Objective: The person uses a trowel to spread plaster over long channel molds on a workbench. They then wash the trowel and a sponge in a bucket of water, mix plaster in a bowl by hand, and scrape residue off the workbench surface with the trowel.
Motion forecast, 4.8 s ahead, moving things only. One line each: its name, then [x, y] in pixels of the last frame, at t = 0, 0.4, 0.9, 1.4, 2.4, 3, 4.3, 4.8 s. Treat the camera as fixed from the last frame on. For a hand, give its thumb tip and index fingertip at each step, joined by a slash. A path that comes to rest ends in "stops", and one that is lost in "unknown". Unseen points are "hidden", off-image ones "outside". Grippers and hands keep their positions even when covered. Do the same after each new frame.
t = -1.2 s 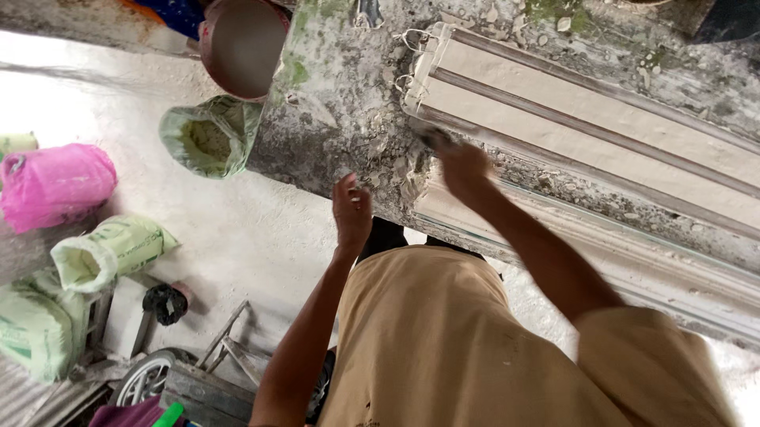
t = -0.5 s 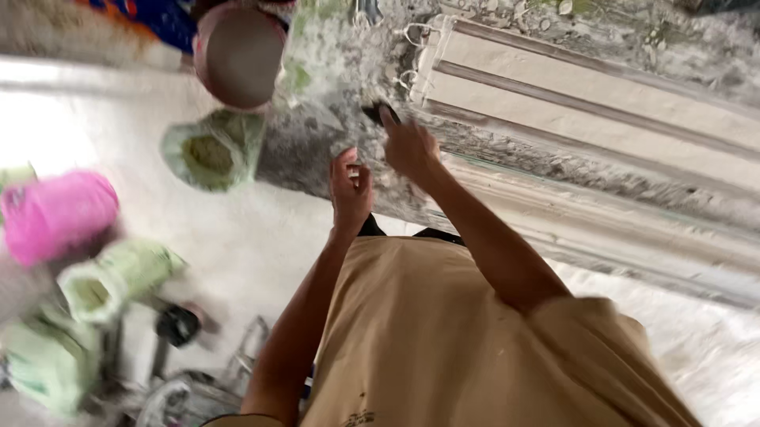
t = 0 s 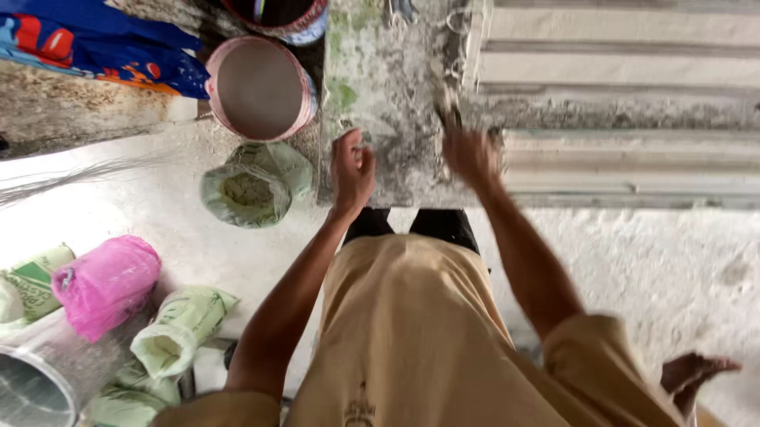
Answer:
small dark trowel: [448, 114] [440, 133] [419, 105] [446, 103] [420, 55] [389, 82] [329, 101] [345, 16]
left hand: [370, 149]/[361, 131] [365, 154]/[355, 137] [360, 159]/[350, 142] [351, 164]/[341, 146] [332, 174]/[321, 161] [310, 166]/[297, 155] [288, 182]/[277, 175] [287, 172]/[275, 164]
right hand: [449, 137]/[443, 117] [441, 163]/[441, 146] [421, 136]/[419, 121] [443, 131]/[446, 111] [415, 86]/[418, 64] [389, 105]/[398, 85] [346, 125]/[342, 108] [351, 51]/[349, 30]

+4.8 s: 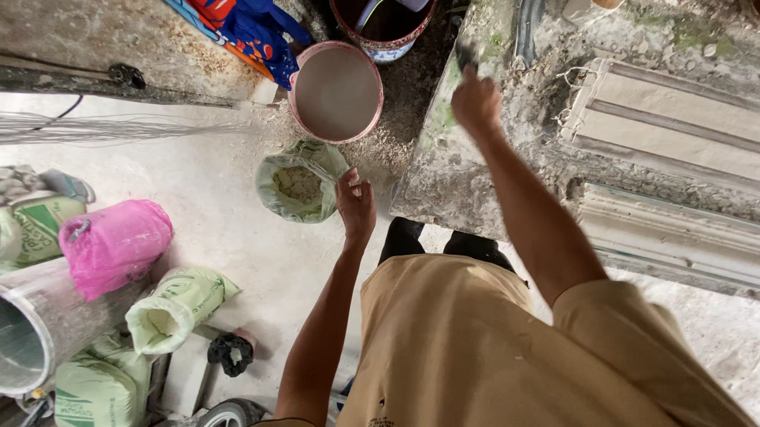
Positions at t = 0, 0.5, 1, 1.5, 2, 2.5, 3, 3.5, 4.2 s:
small dark trowel: [465, 58] [476, 81] [479, 151] [475, 206] [495, 187] [511, 209] [493, 182] [441, 180] [461, 150]
curved gray scraper strip: [527, 30] [527, 30] [527, 30] [508, 23] [481, 98] [493, 85] [441, 148] [445, 156] [441, 156]
left hand: [366, 182]/[354, 171] [358, 196]/[349, 186] [432, 137]/[427, 134] [503, 54]/[479, 43] [461, 119]/[452, 125] [491, 127]/[474, 105] [424, 166]/[423, 166] [418, 169]/[422, 169] [428, 161]/[432, 163]
right hand: [462, 89]/[463, 70] [477, 99]/[476, 104] [482, 181]/[482, 164] [479, 240]/[482, 217] [494, 213]/[501, 196] [504, 216]/[511, 203] [490, 203]/[497, 195] [454, 205]/[461, 190] [471, 175]/[471, 175]

